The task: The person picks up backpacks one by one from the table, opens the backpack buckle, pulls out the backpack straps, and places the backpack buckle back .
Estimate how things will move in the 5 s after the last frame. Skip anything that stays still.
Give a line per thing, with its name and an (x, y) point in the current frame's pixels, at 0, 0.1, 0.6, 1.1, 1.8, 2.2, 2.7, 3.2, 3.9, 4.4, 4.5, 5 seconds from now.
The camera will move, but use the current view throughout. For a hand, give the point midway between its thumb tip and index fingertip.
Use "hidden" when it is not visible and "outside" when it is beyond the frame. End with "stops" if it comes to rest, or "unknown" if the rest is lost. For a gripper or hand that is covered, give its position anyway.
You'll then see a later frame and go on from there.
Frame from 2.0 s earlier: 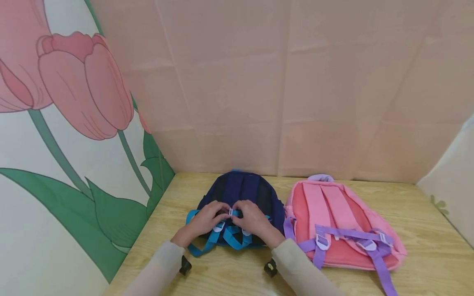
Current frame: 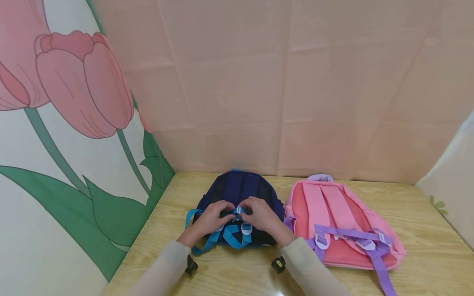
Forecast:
blue backpack chest strap with white buckle: (238, 210) (238, 210) (241, 210) (243, 211) (246, 210) (248, 210) (251, 211) (254, 210) (256, 212) (260, 213) stops
left hand: (243, 213) (244, 213) (246, 213) (247, 213) (250, 212) (252, 212) (254, 213) (257, 214) (259, 214) stops
right hand: (248, 212) (248, 212) (251, 212) (253, 212) (256, 211) (258, 211) (261, 212) (263, 212) (267, 213) (273, 215) (274, 215) (277, 217)

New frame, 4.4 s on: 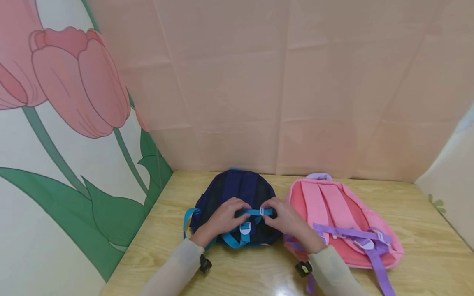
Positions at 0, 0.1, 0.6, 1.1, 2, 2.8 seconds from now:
right hand: (271, 214) (272, 214) (276, 217) (279, 219) (280, 221) (287, 217)

